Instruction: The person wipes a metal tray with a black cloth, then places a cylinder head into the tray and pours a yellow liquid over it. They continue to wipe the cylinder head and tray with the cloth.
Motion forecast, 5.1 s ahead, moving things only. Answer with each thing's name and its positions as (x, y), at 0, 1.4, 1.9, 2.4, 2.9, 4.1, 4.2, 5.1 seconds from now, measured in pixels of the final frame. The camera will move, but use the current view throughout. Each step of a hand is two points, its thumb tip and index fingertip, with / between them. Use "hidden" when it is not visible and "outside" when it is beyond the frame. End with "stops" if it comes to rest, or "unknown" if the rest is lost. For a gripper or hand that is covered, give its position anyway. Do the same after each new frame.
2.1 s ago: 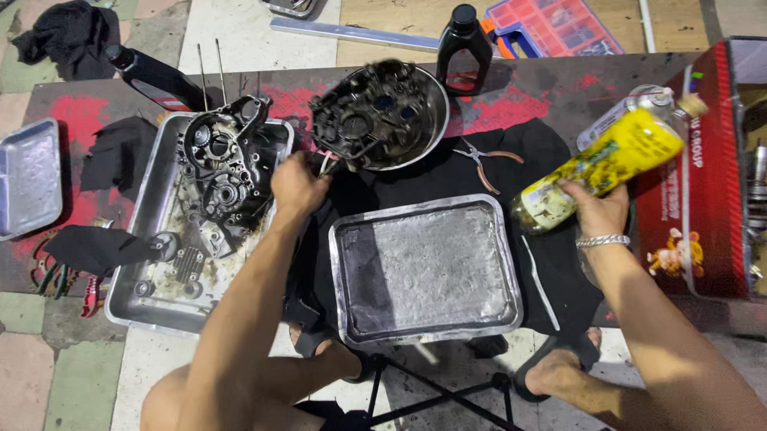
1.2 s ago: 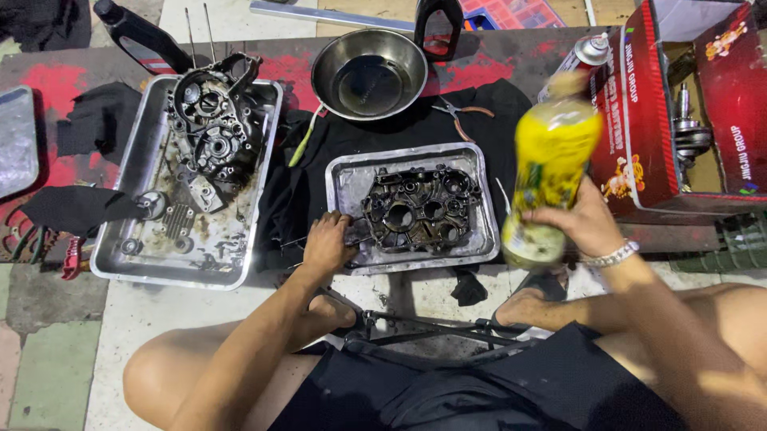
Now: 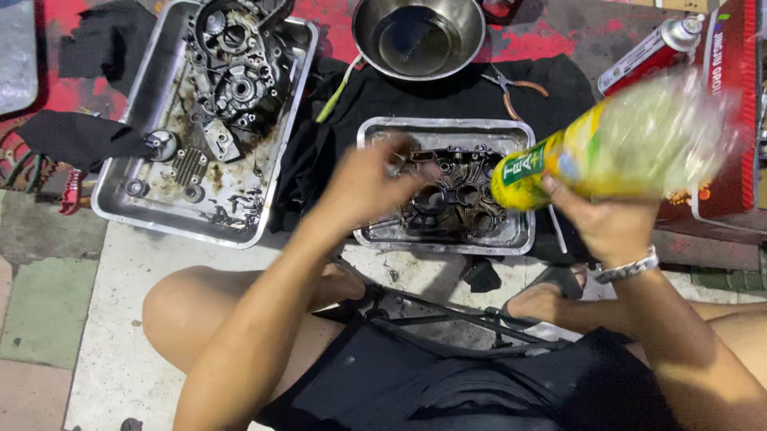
plastic tea bottle with yellow label: (611, 150) (575, 82) (578, 77) (532, 81) (558, 84) (591, 132) (582, 134) (490, 146)
left hand: (435, 177)/(417, 150) (385, 137)/(364, 107) (386, 140)/(365, 108) (385, 144)/(362, 107) (387, 151)/(367, 115) (393, 156)/(375, 125) (392, 156)/(374, 126) (438, 220)/(440, 136)
right hand: (547, 197)/(580, 157) (528, 95)/(563, 69) (532, 89)/(571, 58) (494, 96)/(516, 73) (515, 96)/(543, 73) (534, 153)/(554, 135) (527, 161)/(545, 140) (449, 185)/(458, 156)

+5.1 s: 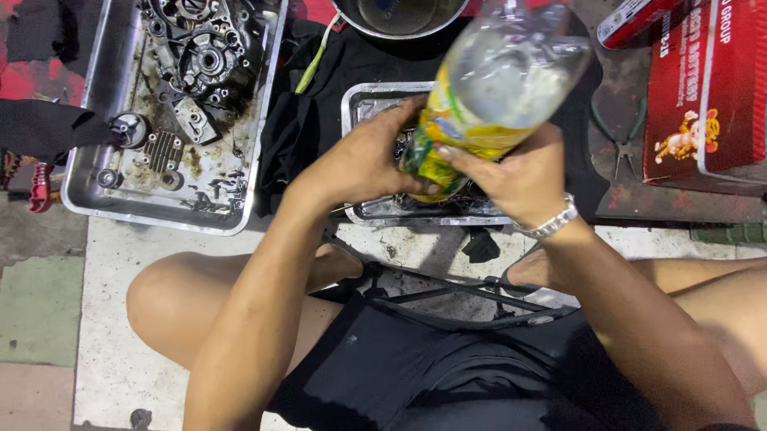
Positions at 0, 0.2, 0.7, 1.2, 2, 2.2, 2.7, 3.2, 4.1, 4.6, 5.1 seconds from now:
dark oily engine casing with two long studs: (413, 182) (413, 182) (413, 182) (413, 182) (413, 182) (413, 182) (413, 182) (413, 182) (413, 182) (540, 144) (532, 152)
plastic tea bottle with yellow label: (489, 105) (449, 98) (386, 111) (413, 108) (427, 75) (442, 71) (414, 58) (327, 68) (383, 75) (395, 81) (426, 111)
left hand: (434, 194)/(431, 96) (429, 179)/(416, 121) (429, 164)/(413, 137) (458, 151)/(436, 122) (478, 109)/(457, 86) (489, 107)/(469, 82) (456, 97)/(437, 77) (385, 110)/(360, 92) (429, 120)/(409, 102) (440, 124)/(417, 108) (465, 160)/(446, 133)
right hand: (444, 154)/(453, 119) (421, 173)/(429, 113) (492, 215)/(495, 185) (478, 218)/(481, 189) (468, 223)/(472, 189) (466, 225)/(471, 192) (464, 225)/(468, 189) (466, 226)/(468, 192) (467, 214)/(472, 189) (462, 205)/(477, 189) (466, 207)/(470, 183)

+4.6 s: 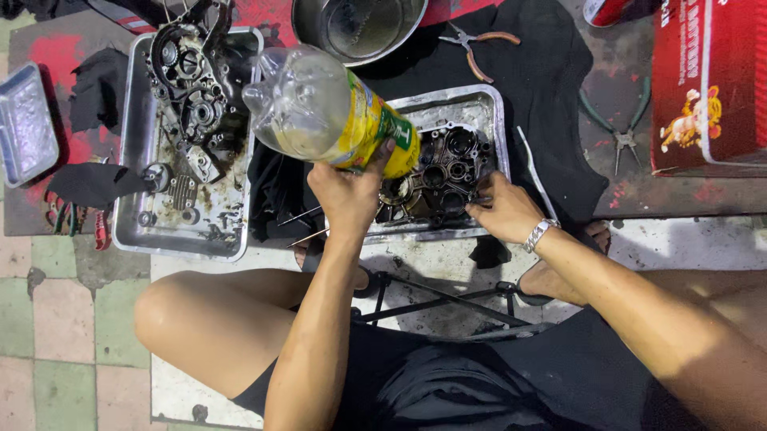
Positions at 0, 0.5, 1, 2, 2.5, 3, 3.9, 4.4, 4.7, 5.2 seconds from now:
dark oily engine casing with two long studs: (434, 175) (452, 173) (448, 186) (436, 175) (435, 175) (407, 176) (397, 179) (393, 187) stops
plastic tea bottle with yellow label: (333, 114) (364, 137) (373, 122) (324, 158) (318, 124) (198, 99) (132, 119) (181, 109) (230, 103) (225, 103)
left hand: (389, 144)/(365, 132) (414, 179)/(394, 154) (429, 158)/(410, 138) (373, 189)/(355, 172) (374, 159)/(352, 143) (286, 135)/(255, 117) (225, 144)/(192, 129) (274, 147)/(251, 129) (307, 143)/(284, 128) (293, 138)/(268, 128)
right hand: (467, 206)/(488, 185) (473, 207)/(480, 179) (473, 212)/(477, 189) (470, 207)/(485, 186) (465, 202)/(486, 186) (465, 162)/(463, 171) (365, 203)/(367, 184) (422, 236)/(434, 202) (450, 232)/(465, 198) (446, 235)/(460, 201)

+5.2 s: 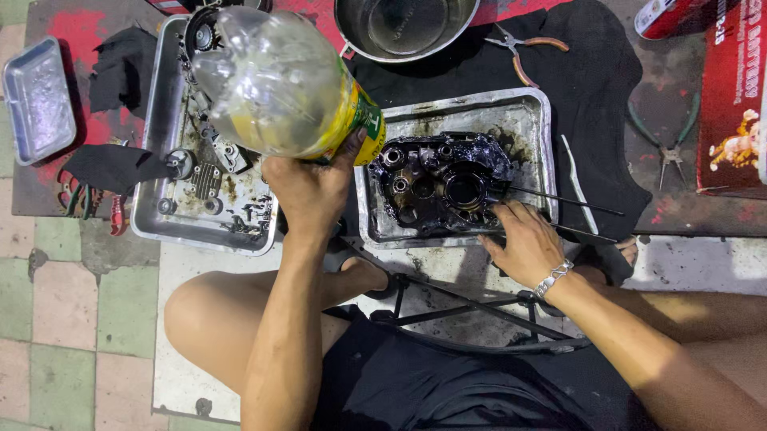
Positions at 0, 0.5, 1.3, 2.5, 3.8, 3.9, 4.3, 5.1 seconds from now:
plastic tea bottle with yellow label: (294, 90) (294, 87) (339, 84) (430, 101) (459, 111) (449, 110) (434, 99) (369, 97)
left hand: (361, 132)/(334, 119) (362, 135)/(336, 123) (411, 130)/(388, 111) (476, 159)/(461, 133) (475, 174)/(464, 143) (478, 174)/(460, 142) (463, 159)/(448, 135) (410, 149)/(392, 126)
right hand: (483, 237)/(498, 204) (484, 238)/(498, 205) (483, 239)/(497, 206) (494, 240)/(511, 214) (498, 243)/(512, 206) stops

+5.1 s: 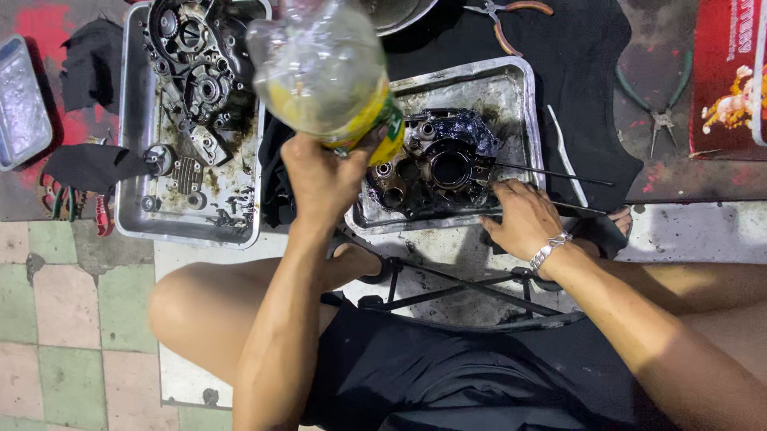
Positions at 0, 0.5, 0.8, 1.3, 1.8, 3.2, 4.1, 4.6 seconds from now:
dark oily engine casing with two long studs: (431, 164) (431, 164) (431, 164) (431, 164) (431, 164) (400, 143) (455, 120) (477, 80)
plastic tea bottle with yellow label: (328, 79) (319, 89) (310, 92) (300, 80) (311, 94) (168, 107) (149, 112) (233, 116)
left hand: (376, 132)/(356, 108) (354, 148)/(335, 123) (359, 149)/(332, 125) (363, 120)/(337, 104) (373, 142)/(346, 117) (265, 117)/(238, 108) (255, 133)/(227, 107) (339, 184)/(304, 137)
right hand: (483, 220)/(496, 183) (484, 220)/(496, 183) (483, 219)/(493, 183) (483, 219)/(495, 182) (482, 217)/(496, 181) (445, 168)/(469, 109) (536, 108)/(551, 141) (531, 90)/(552, 122)

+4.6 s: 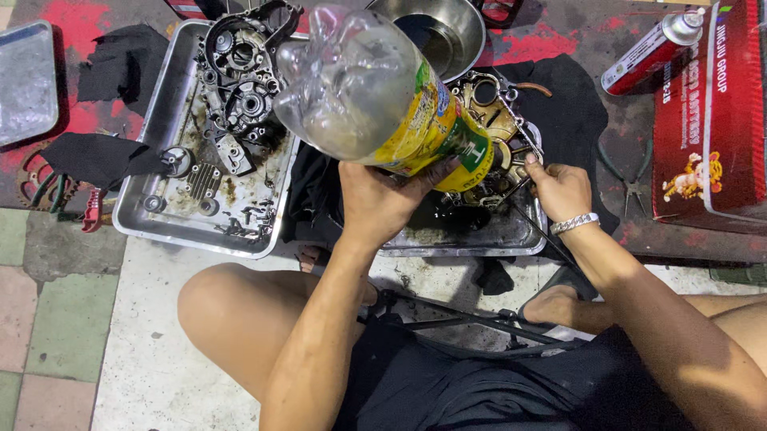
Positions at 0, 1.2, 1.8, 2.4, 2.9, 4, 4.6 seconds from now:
dark oily engine casing with two long studs: (491, 144) (464, 161) (467, 160) (479, 175) (483, 165) (493, 161) (496, 162)
plastic tea bottle with yellow label: (383, 102) (323, 87) (337, 72) (274, 80) (311, 83) (361, 97) (349, 82)
left hand: (453, 164)/(427, 129) (404, 105)/(365, 77) (401, 107)/(370, 93) (349, 89)/(314, 79) (384, 108)/(358, 94) (430, 150)/(407, 117) (415, 108)/(389, 87)
right hand: (528, 157)/(536, 185) (522, 168)/(531, 190) (527, 168)/(535, 190) (540, 198)/(551, 157) (554, 148)/(521, 139) (521, 162)/(563, 113) (531, 164)/(560, 122)

